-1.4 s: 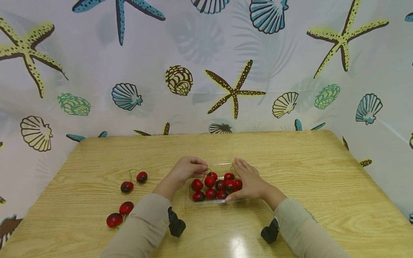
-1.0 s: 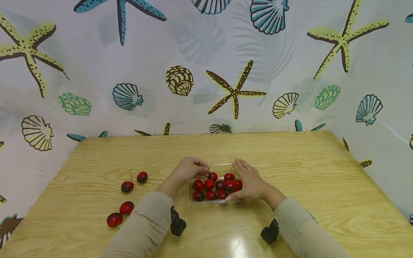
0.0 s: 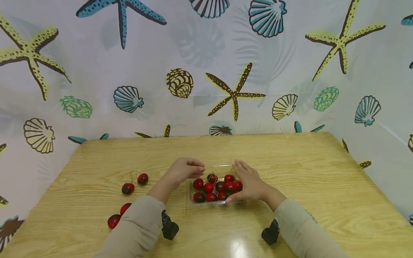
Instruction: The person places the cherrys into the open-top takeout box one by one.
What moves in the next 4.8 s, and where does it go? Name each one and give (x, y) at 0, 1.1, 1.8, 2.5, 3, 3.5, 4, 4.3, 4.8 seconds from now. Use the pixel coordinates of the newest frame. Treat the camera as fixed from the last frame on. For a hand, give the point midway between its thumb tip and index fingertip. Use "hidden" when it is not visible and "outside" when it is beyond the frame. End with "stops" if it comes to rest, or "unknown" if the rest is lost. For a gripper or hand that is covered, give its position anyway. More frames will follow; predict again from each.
pair of red cherries: (136, 183) (136, 183) (136, 183) (136, 183) (136, 183) (136, 184) (138, 185) (141, 181) (156, 176)
left hand: (193, 163) (158, 154) (136, 152) (127, 157) (128, 162) (131, 163) (133, 165) (134, 160) (144, 155)

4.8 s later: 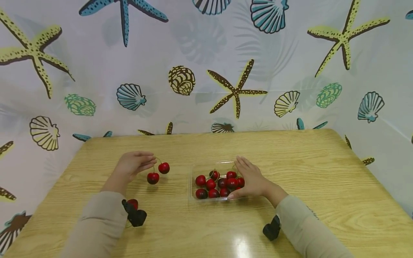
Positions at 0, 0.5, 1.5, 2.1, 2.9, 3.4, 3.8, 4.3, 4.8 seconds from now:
pair of red cherries: (159, 173) (179, 168) (211, 176) (218, 178) stops
left hand: (147, 152) (165, 147) (195, 154) (203, 157) (204, 159) (202, 157) (198, 154) (188, 153) (176, 156)

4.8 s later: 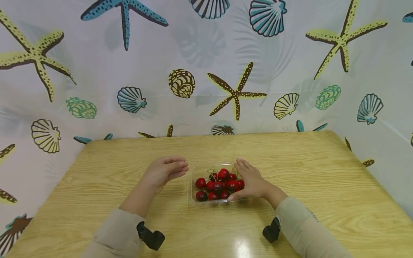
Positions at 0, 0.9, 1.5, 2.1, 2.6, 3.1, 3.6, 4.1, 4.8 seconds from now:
pair of red cherries: (125, 214) (125, 214) (125, 214) (125, 214) (125, 214) (126, 213) (126, 211) (127, 211) (138, 207)
left hand: (176, 158) (150, 177) (134, 196) (121, 216) (118, 221) (121, 217) (119, 211) (122, 212) (132, 203)

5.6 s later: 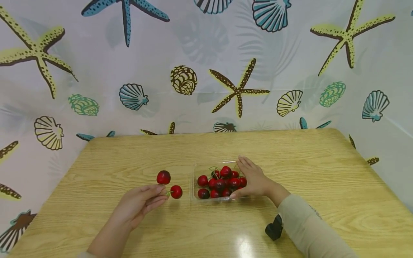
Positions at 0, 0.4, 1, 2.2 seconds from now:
pair of red cherries: (169, 185) (186, 179) (209, 176) (223, 181)
left hand: (159, 180) (174, 175) (195, 172) (202, 173)

